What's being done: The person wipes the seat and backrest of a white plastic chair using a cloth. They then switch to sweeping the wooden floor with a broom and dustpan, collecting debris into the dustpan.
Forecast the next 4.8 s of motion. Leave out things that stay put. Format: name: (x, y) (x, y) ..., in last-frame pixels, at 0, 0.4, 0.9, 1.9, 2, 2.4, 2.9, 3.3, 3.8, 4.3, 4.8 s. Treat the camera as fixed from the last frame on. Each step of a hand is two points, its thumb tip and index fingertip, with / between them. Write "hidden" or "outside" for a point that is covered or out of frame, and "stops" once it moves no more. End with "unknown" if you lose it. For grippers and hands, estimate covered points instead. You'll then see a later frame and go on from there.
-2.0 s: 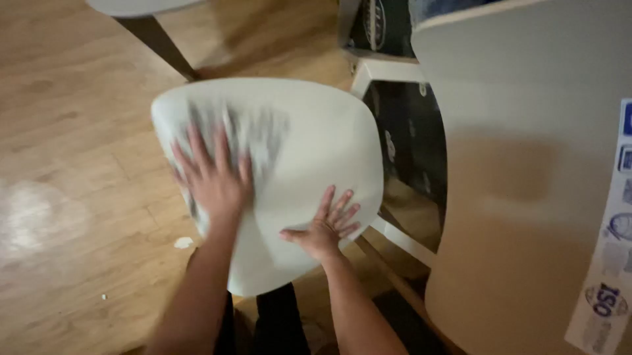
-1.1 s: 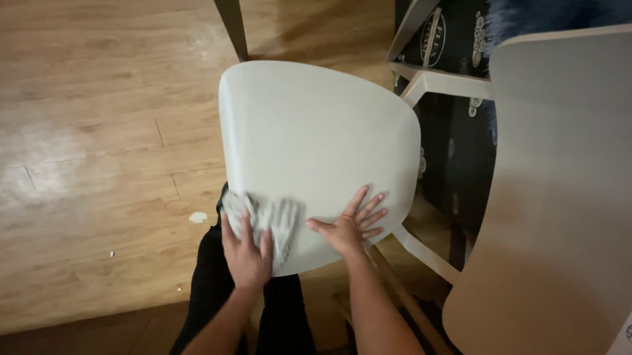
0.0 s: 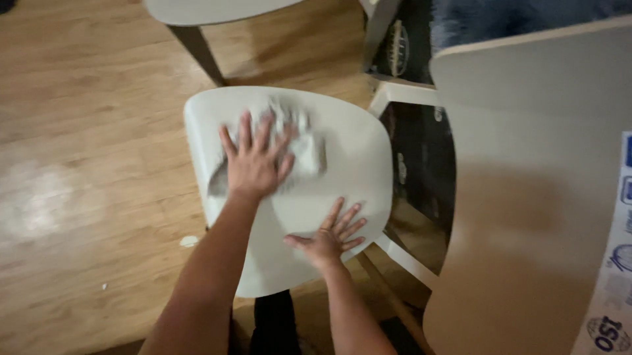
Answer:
light grey cloth: (276, 144) (282, 202) (251, 205) (234, 211) (229, 180) (249, 246) (224, 141) (245, 240) (225, 140) (240, 245) (243, 207)
left hand: (290, 152)/(292, 127) (287, 207)/(291, 188) (265, 207)/(249, 186) (243, 217)/(215, 198) (237, 185)/(206, 164) (260, 261)/(259, 242) (239, 148)/(218, 124) (252, 254)/(242, 232) (235, 147)/(212, 125) (251, 254)/(228, 233) (256, 219)/(244, 198)
right hand: (286, 239)/(343, 199) (296, 236)/(346, 196) (289, 235)/(345, 198) (268, 238)/(324, 192) (267, 238)/(324, 194) (292, 234)/(325, 190) (267, 239)/(323, 193) (282, 229)/(324, 193) (268, 239)/(324, 197) (264, 233)/(323, 193) (274, 234)/(325, 193)

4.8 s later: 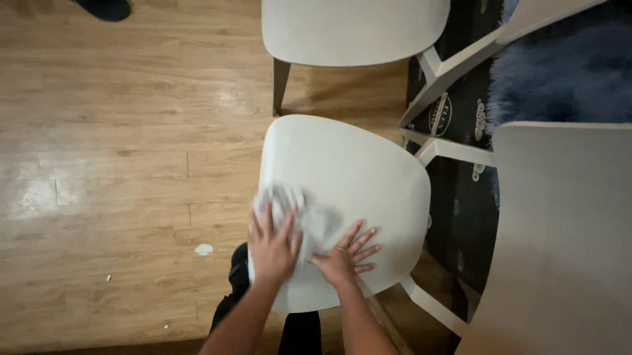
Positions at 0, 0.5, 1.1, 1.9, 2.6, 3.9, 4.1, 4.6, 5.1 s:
light grey cloth: (293, 217) (292, 168) (277, 257) (295, 225) (307, 303) outside outside (360, 319) (421, 177)
left hand: (301, 231)/(296, 209) (302, 176)/(284, 154) (275, 263)/(260, 243) (298, 233)/(310, 215) (319, 319)/(326, 305) outside outside (414, 316)/(410, 311) (443, 186)/(465, 151)
right hand: (306, 251)/(361, 222) (303, 255)/(362, 223) (304, 252)/(365, 223) (325, 252)/(365, 221) (390, 279)/(405, 256) outside outside outside (371, 257)/(399, 256)

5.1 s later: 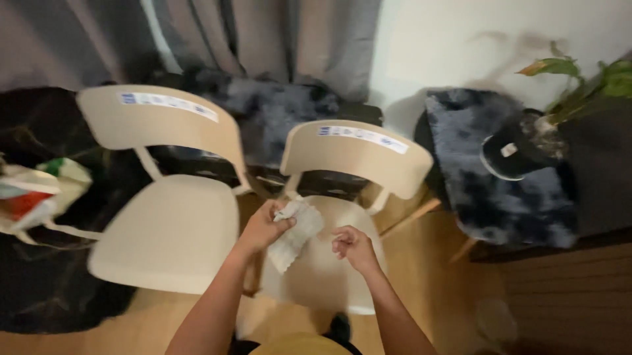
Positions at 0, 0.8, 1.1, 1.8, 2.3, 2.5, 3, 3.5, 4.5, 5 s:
light grey cloth: (295, 230) (169, 188) (145, 101) (158, 105) (207, 110) (222, 119) (108, 90) (190, 94) (113, 87) (118, 88)
left hand: (298, 225)/(288, 213) (152, 174)/(147, 157) (135, 104)/(130, 82) (153, 106)/(165, 104) (217, 122)/(218, 116) (220, 125)/(232, 118) (121, 111)/(135, 99) (199, 107)/(205, 104) (105, 78)/(107, 93) (106, 82)/(114, 95)
right hand: (334, 245)/(334, 232) (234, 210)/(235, 203) (231, 165)/(244, 146) (243, 138)/(247, 132) (215, 122)/(242, 128) (211, 125)/(240, 123) (213, 141)/(242, 126) (229, 153)/(240, 125) (158, 120)/(187, 94) (135, 111)/(148, 93)

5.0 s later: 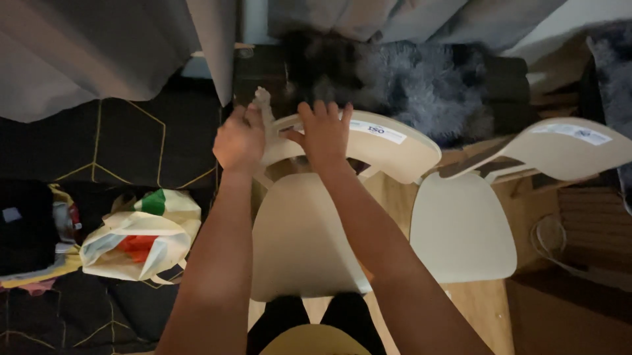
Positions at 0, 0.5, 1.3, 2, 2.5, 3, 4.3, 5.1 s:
light grey cloth: (261, 110) (255, 116) (264, 217) (319, 212) (269, 228) (350, 214) (347, 253) (352, 251)
left hand: (251, 108)/(252, 118) (274, 127)/(250, 124) (272, 238)/(261, 214) (338, 214)/(329, 196) (299, 228)/(287, 211) (363, 219)/(359, 204) (282, 238)/(281, 223) (290, 246)/(278, 233)
right hand: (287, 137)/(306, 113) (350, 132)/(368, 115) (343, 128)/(358, 107) (364, 262)/(370, 249) (357, 240)/(377, 234) (364, 240)/(377, 240) (354, 256)/(348, 241) (340, 267)/(342, 249)

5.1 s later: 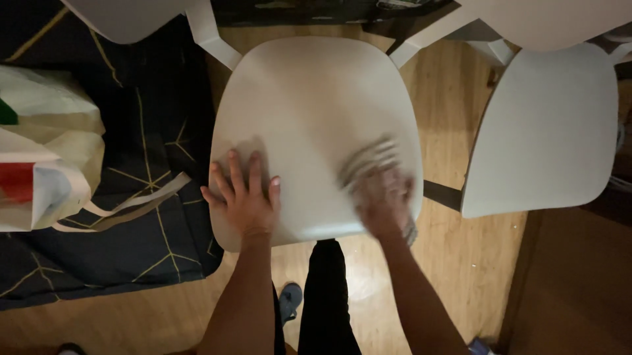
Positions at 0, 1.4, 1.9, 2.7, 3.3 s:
light grey cloth: (377, 177) (226, 98) (232, 130) (220, 156) (263, 163)
left hand: (280, 178)/(258, 155) (282, 135)/(265, 106) (283, 162)/(270, 135) (277, 181)/(265, 157) (271, 207)/(284, 182)
right hand: (357, 201)/(362, 176) (301, 208)/(330, 160) (306, 221)/(327, 159) (309, 220)/(326, 158) (302, 222)/(327, 158)

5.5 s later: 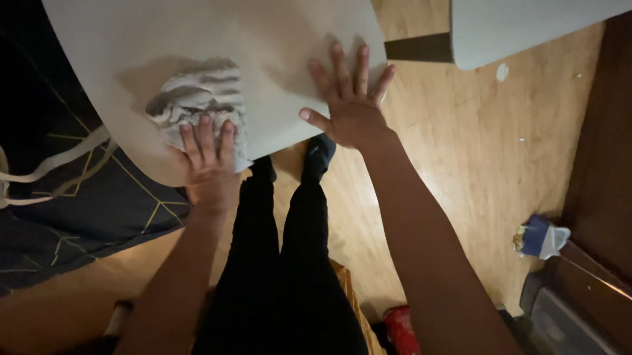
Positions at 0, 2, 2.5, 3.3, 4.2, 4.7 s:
light grey cloth: (201, 108) outside outside (338, 223) outside outside
left hand: (230, 153)/(231, 120) outside (185, 37)/(137, 14) (303, 190)/(347, 196) outside outside
right hand: (305, 113)/(317, 63) (306, 126)/(346, 42) (302, 127)/(339, 45) (340, 264)/(367, 205) outside outside

